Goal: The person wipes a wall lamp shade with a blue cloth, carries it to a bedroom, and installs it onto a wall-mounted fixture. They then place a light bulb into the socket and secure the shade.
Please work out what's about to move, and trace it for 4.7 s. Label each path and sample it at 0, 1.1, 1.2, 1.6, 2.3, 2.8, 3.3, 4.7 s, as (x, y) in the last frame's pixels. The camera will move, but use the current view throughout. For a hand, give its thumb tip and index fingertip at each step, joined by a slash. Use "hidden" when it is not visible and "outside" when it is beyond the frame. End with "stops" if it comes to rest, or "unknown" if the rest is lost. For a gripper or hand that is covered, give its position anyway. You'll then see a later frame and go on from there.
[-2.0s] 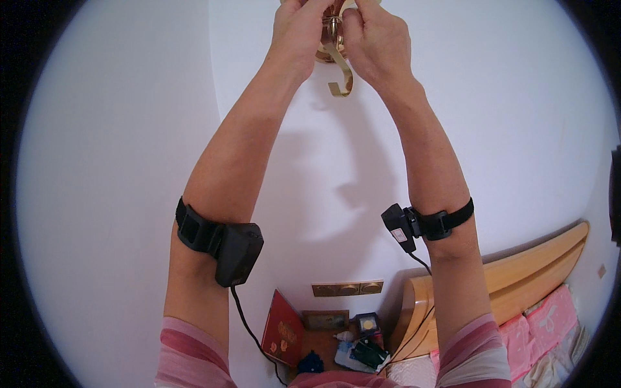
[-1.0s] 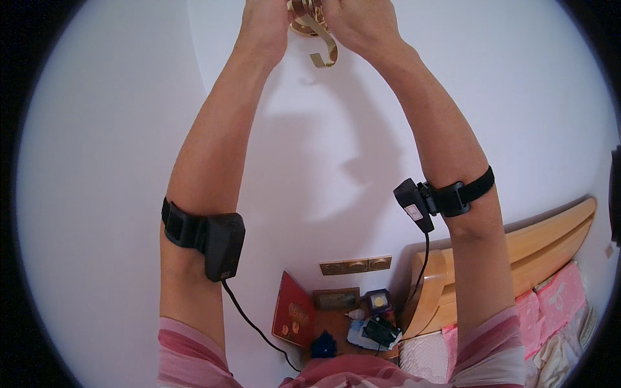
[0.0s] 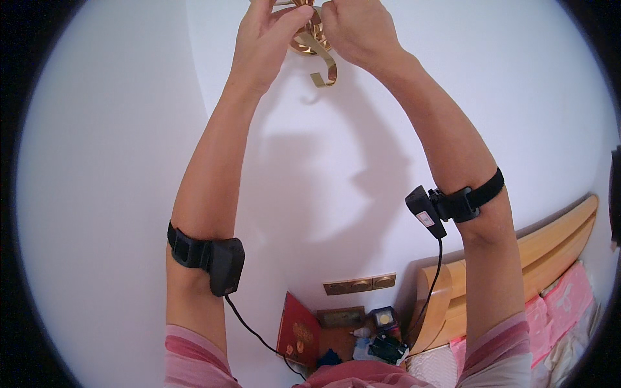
left hand: (307, 7)/outside (316, 2)/outside (318, 1)/outside outside outside (333, 2)/outside (329, 4)/outside (318, 5)/outside
right hand: (313, 14)/outside (313, 16)/outside (313, 21)/outside (320, 14)/outside outside (352, 1)/outside (354, 5)/outside (338, 8)/outside

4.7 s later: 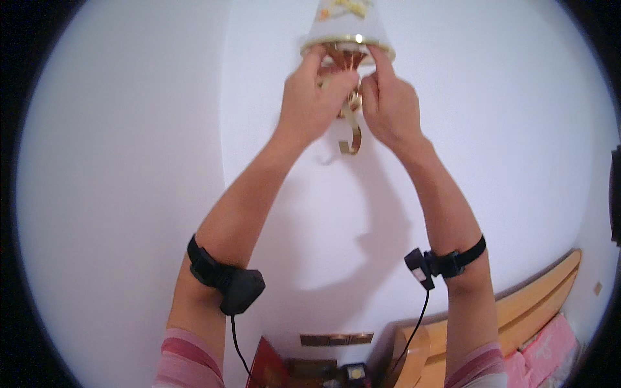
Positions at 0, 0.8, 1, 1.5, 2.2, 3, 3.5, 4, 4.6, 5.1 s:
right hand: (365, 79)/(369, 49) (363, 86)/(367, 59) (363, 86)/(367, 61) (365, 88)/(371, 61) (364, 86)/(366, 61) (362, 88)/(365, 65) (361, 92)/(368, 64) (364, 89)/(368, 61) stops

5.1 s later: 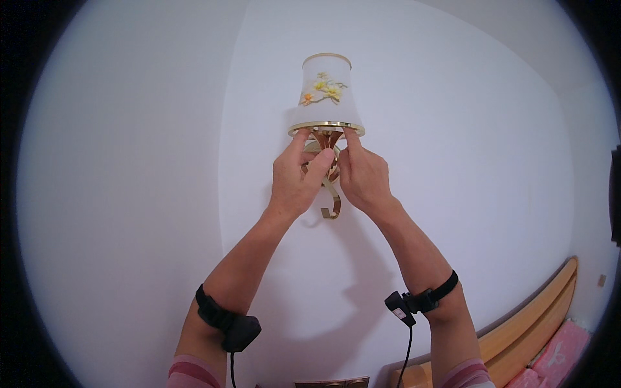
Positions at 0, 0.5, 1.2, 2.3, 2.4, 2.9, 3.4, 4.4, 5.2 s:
white floral lamp shade with gold rim: (326, 93) (326, 93) (328, 111) (331, 95) (330, 95) (329, 94) (329, 93) (326, 90) (325, 91)

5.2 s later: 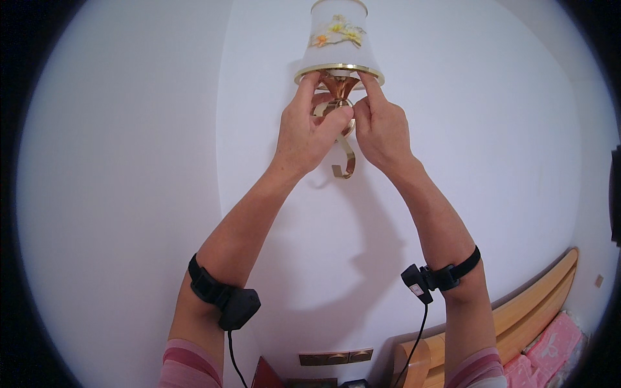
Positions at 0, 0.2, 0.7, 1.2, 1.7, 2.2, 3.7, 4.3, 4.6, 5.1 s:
left hand: (347, 107)/(334, 73) (347, 107)/(333, 72) (348, 107)/(334, 68) (348, 112)/(335, 77) (347, 111)/(335, 82) (345, 109)/(332, 77) (344, 107)/(331, 80) (334, 103)/(312, 80) (333, 101)/(314, 78) (327, 89)/(311, 82)

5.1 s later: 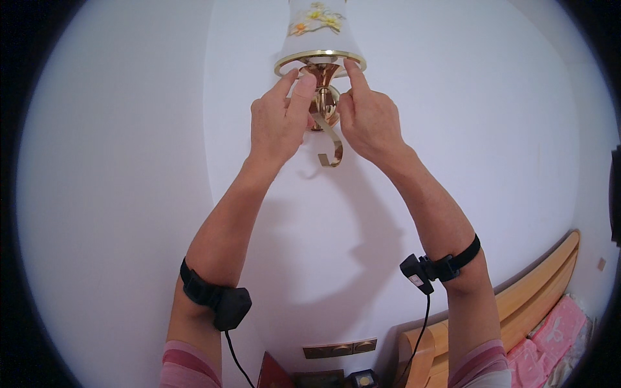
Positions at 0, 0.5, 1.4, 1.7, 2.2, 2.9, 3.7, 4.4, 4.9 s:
left hand: (312, 79)/(295, 73) (312, 87)/(297, 74) (310, 83)/(297, 71) (315, 87)/(297, 73) (307, 86)/(296, 77) (304, 79)/(301, 69) (298, 89)/(290, 73) (306, 87)/(299, 72) (305, 78)/(305, 69)
right hand: (346, 100)/(350, 67) (345, 100)/(347, 66) (348, 102)/(352, 69) (346, 104)/(351, 69) (345, 103)/(350, 70) (348, 99)/(348, 68) (353, 76)/(355, 70) (357, 74)/(362, 70) (351, 83)/(338, 75)

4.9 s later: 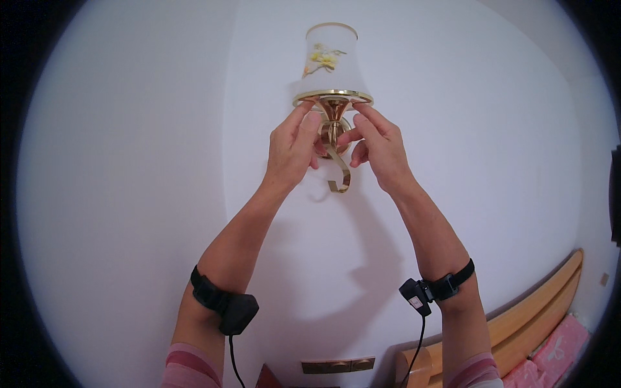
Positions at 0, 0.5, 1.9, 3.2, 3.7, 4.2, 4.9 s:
left hand: (317, 112)/(319, 102) (320, 121)/(316, 104) (321, 123)/(311, 111) (326, 125)/(312, 107) (335, 127)/(320, 109) stops
right hand: (359, 116)/(349, 107) (369, 93)/(365, 103) (374, 95)/(364, 110) (372, 93)/(362, 106) (371, 95)/(360, 108) (372, 94)/(359, 107) (375, 92)/(361, 107)

